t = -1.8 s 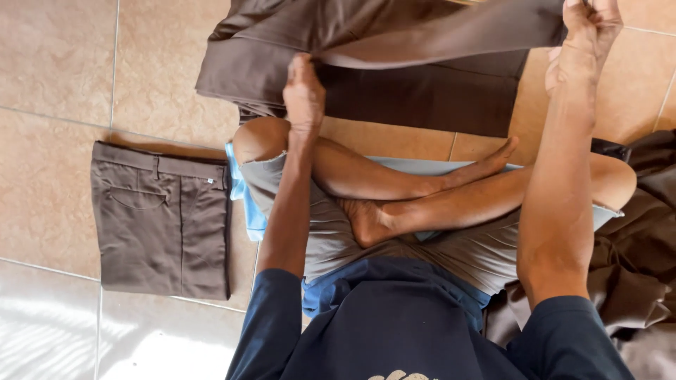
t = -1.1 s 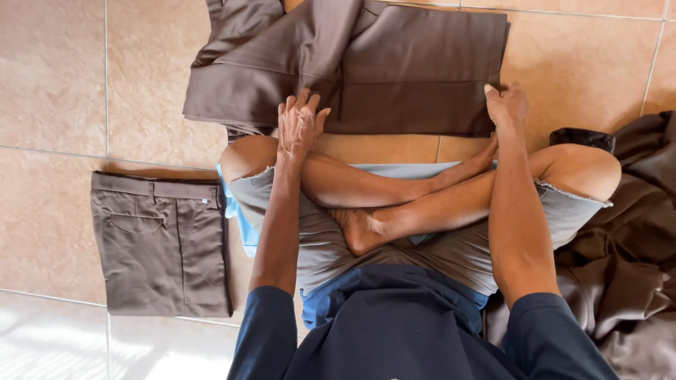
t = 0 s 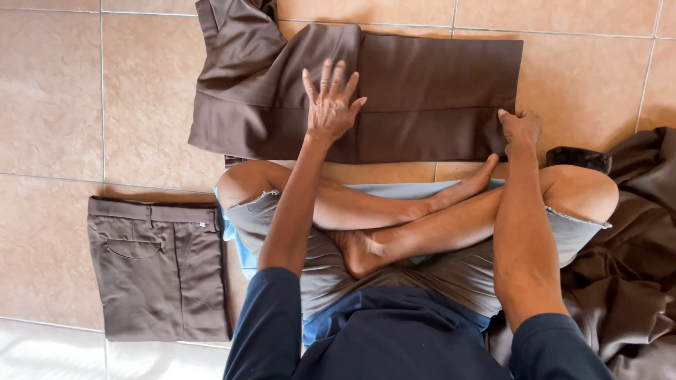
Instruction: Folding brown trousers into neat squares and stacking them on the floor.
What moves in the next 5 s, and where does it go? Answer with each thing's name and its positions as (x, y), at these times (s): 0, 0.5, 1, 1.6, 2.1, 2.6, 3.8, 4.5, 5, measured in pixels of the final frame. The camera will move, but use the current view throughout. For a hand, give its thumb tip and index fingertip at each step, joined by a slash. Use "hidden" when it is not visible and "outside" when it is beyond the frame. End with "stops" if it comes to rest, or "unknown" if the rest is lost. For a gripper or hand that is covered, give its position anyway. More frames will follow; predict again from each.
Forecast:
brown trousers: (354, 95) (353, 90) (372, 88) (354, 93) (314, 97) (373, 89) (338, 85) (369, 86) (365, 83)
left hand: (361, 97)/(348, 71) (372, 99)/(347, 63) (397, 138)/(377, 97) (386, 143)/(366, 101) (374, 122)/(368, 118) (369, 125)/(363, 122) (345, 120)/(327, 119) (400, 126)/(393, 121) (372, 123)/(363, 111)
right hand: (506, 111)/(513, 121) (510, 100)/(511, 117) (448, 127)/(457, 95) (524, 105)/(537, 102) (450, 109)/(467, 105) (508, 107)/(544, 105) (464, 100)/(472, 103) (529, 98)/(550, 103) (521, 97)/(542, 102)

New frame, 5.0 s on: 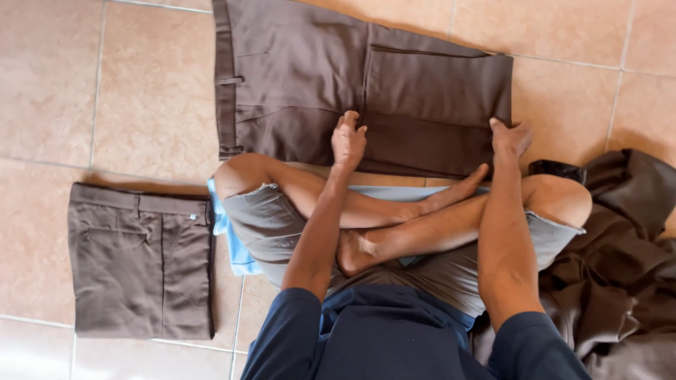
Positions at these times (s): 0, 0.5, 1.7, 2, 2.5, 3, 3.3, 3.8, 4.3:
brown trousers: (359, 93) (359, 90) (357, 93) (356, 95) (356, 93) (395, 102) (389, 97) (325, 79) (370, 87)
left hand: (365, 128)/(357, 116) (349, 134)/(335, 105) (363, 139)/(365, 115) (357, 137)/(360, 119) (358, 140)/(365, 117) (408, 149)/(400, 132) (410, 151)/(410, 142) (355, 134)/(361, 126) (387, 153)/(389, 157)
right hand: (496, 116)/(514, 121) (504, 115)/(517, 126) (497, 103)/(518, 94) (494, 125)/(507, 132) (494, 126)/(503, 128) (563, 102)/(574, 105) (500, 55)/(524, 60) (383, 89)/(393, 79) (436, 107)/(447, 110)

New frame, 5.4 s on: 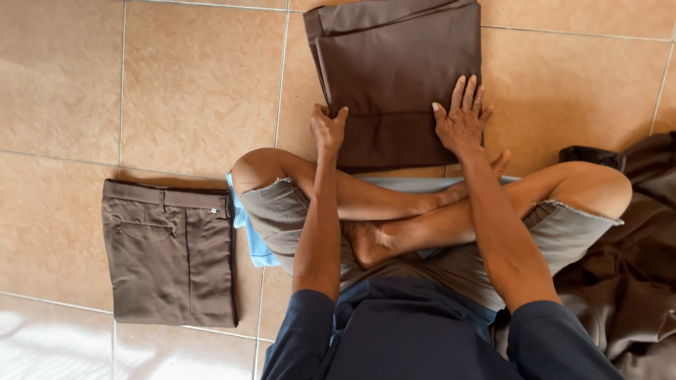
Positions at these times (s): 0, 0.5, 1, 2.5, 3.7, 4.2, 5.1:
brown trousers: (398, 82) (384, 74) (404, 75) (428, 83) (422, 70) (429, 75) (400, 71)
left hand: (344, 110)/(330, 116) (405, 49)/outside (419, 162)/(421, 143) (397, 167)/(391, 171) (335, 91)/(323, 82) (320, 90)/(305, 92) (372, 141)/(342, 109)
right hand: (436, 103)/(462, 78) outside (497, 108)/(476, 113) (501, 78)/(538, 53) (413, 117)/(449, 95) (415, 120)/(451, 96) (470, 113)/(485, 116)

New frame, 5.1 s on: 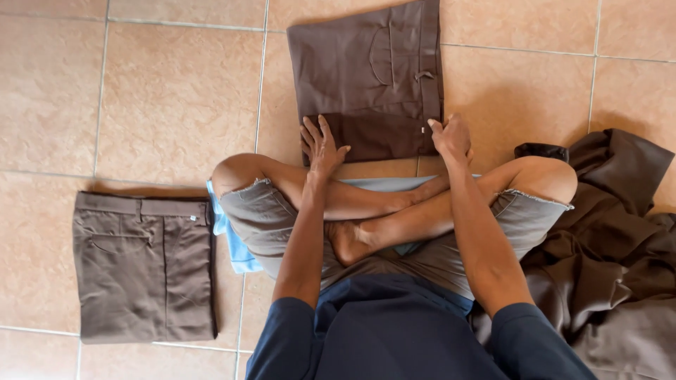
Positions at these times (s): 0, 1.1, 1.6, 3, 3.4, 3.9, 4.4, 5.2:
brown trousers: (370, 84) (367, 76) (370, 83) (384, 92) (382, 87) (386, 92) (363, 76) (71, 228)
left hand: (347, 148)/(318, 118) (335, 73)/(308, 58) (330, 77)/(301, 52) (327, 101)/(306, 101) (323, 95)/(305, 90) (326, 97)/(309, 86) (296, 87)/(280, 75) (4, 323)/outside
right hand: (434, 122)/(447, 125) (396, 120)/(414, 97) (398, 121)/(416, 97) (432, 105)/(453, 111) (434, 97)/(449, 93) (437, 91)/(441, 73) (423, 70)/(423, 46) (109, 134)/(72, 119)

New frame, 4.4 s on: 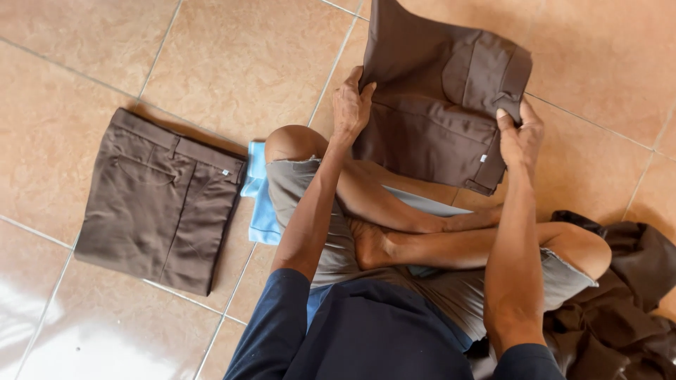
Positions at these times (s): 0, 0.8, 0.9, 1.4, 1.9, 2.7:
brown trousers: (441, 97) (136, 148) (95, 186) (35, 293) (107, 249) (97, 208)
left hand: (373, 85)/(361, 68) (42, 217)/outside (5, 269)/outside (14, 379)/outside (104, 305)/(103, 318) (117, 270)/(97, 286)
right hand: (501, 113)/(511, 90) (205, 72)/(177, 45) (147, 101)/(121, 78) (67, 212)/(31, 201) (153, 205)/(133, 180) (165, 182)/(149, 166)

